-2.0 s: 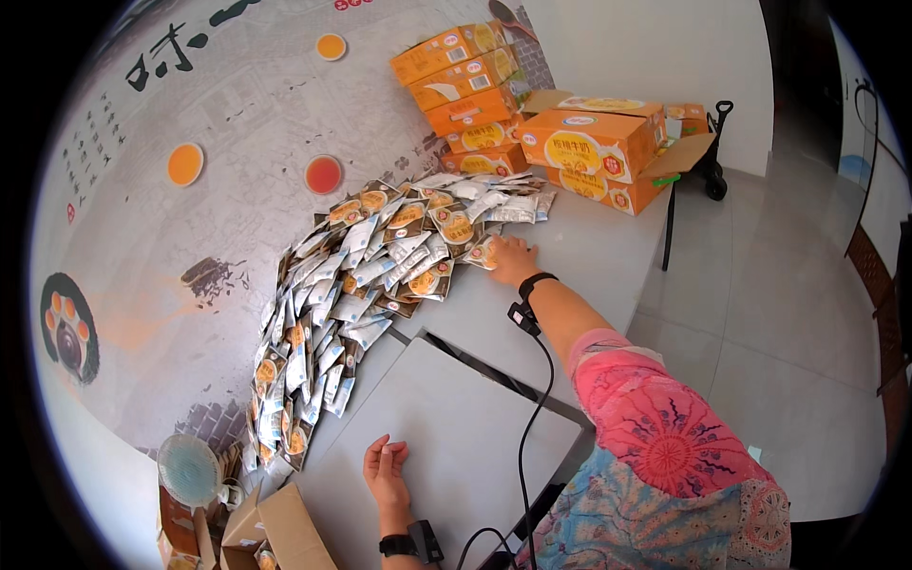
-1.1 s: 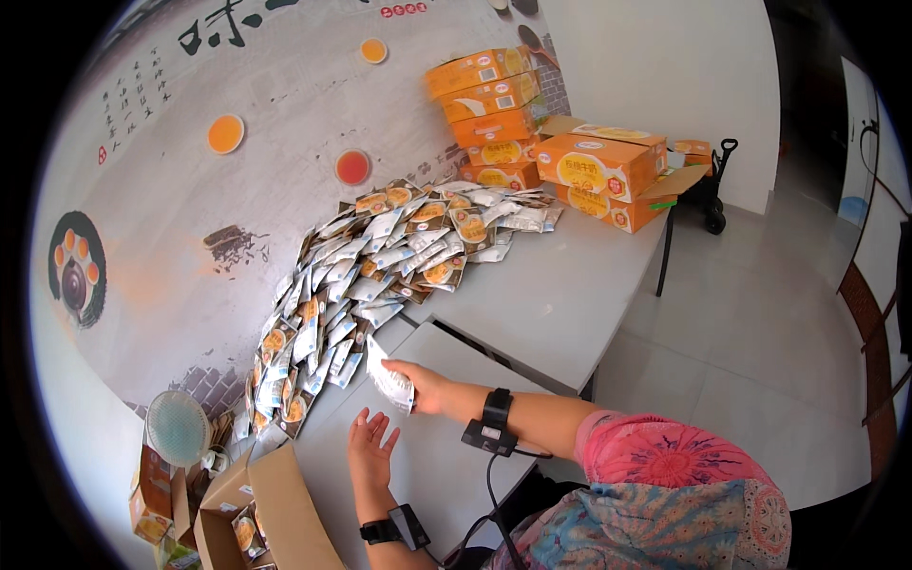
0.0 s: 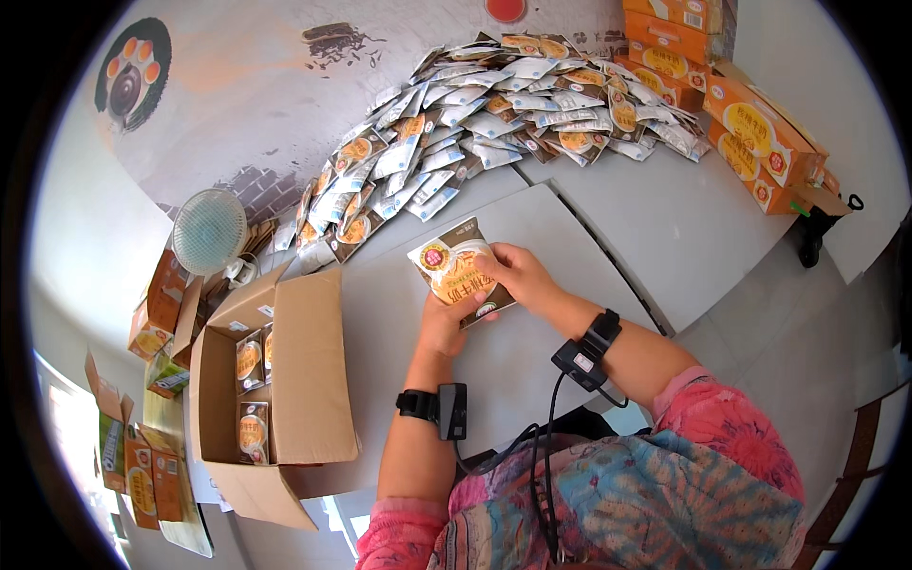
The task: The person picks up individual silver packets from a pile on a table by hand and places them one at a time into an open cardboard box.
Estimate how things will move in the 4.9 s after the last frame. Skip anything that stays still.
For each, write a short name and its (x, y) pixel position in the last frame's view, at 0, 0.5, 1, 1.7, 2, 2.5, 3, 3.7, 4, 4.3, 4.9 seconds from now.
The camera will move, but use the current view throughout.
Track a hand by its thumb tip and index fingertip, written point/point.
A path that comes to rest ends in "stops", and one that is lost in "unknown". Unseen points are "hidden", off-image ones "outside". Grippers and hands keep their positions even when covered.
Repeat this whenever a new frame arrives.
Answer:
silver packet with brown and orange front: (460, 271) (480, 278) (472, 281) (462, 271) (461, 264) (470, 251) (466, 251) (472, 249) (475, 246) (472, 252) (483, 257)
left hand: (483, 291)/(478, 267) (499, 304)/(491, 273) (455, 288)/(465, 275) (411, 272)/(433, 267) (414, 269)/(442, 263) (440, 272)/(458, 300) (448, 276)/(458, 303) (460, 279)/(467, 304) (458, 279)/(465, 304) (443, 276)/(451, 291) (465, 277)/(472, 292)
right hand: (479, 260)/(473, 265) (494, 241)/(482, 253) (501, 236)/(488, 253) (500, 236)/(479, 251) (505, 233)/(482, 246) (512, 229)/(488, 242) (500, 230)/(482, 244) (503, 232)/(488, 239) (506, 231)/(493, 239) (499, 234)/(490, 243) (511, 228)/(490, 231)

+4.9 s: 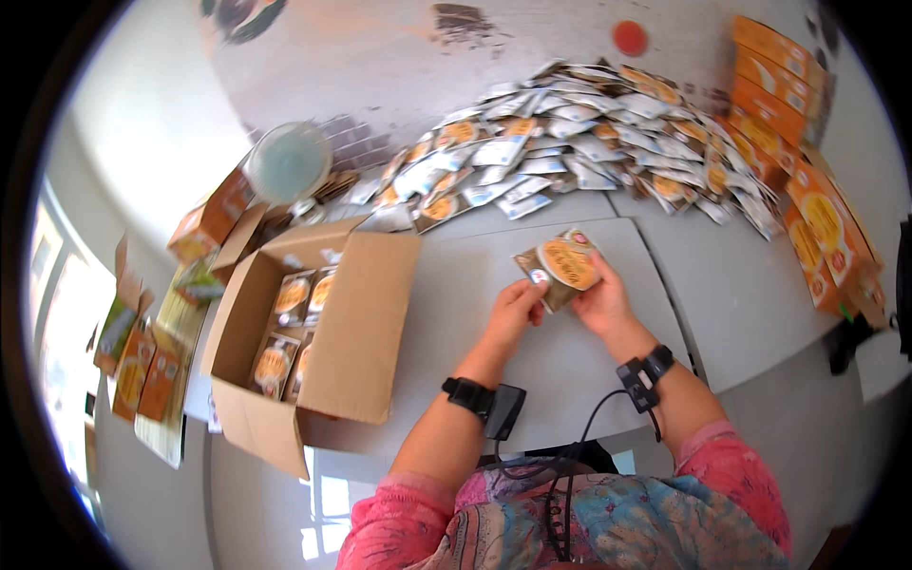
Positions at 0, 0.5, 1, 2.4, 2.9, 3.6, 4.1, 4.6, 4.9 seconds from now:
silver packet with brown and orange front: (561, 268) (561, 273) (565, 266) (279, 290) (291, 286) stops
left hand: (540, 282)/(542, 298) (537, 267)/(545, 294) (536, 260)/(548, 268) (271, 286)/(276, 284) (273, 278)/(281, 279) (249, 296)/(241, 280) (421, 195)/(429, 182) (523, 283)/(529, 278) (524, 282)/(531, 278)
right hand: (594, 249)/(573, 246) (596, 247)/(568, 248) (606, 244)/(576, 243) (600, 240)/(564, 248) (598, 245)/(564, 254) (573, 246)/(538, 260) (586, 243)/(555, 253) (583, 243)/(561, 250) (583, 166)/(579, 172)

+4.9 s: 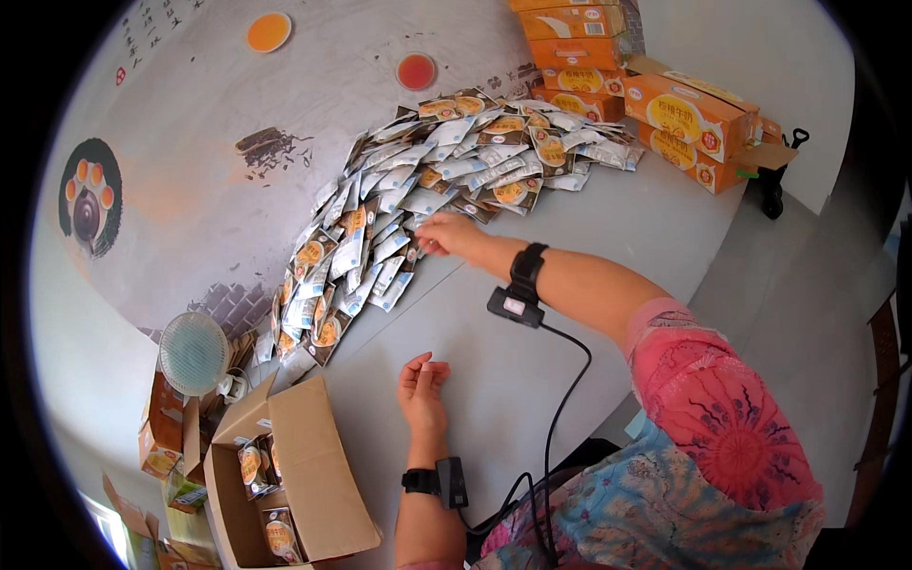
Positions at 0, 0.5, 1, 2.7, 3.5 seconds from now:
silver packet with brown and orange front: hidden (491, 157) (489, 150) (460, 378) (446, 346)
left hand: (425, 364)/(429, 357) (428, 365)/(432, 357) (430, 361)/(435, 353) (443, 371)/(434, 357) (406, 364)/(431, 358)
right hand: (419, 230)/(420, 237) (440, 193)/(454, 175) (453, 171)/(453, 170) (443, 325)/(436, 347) (460, 305)/(449, 318)

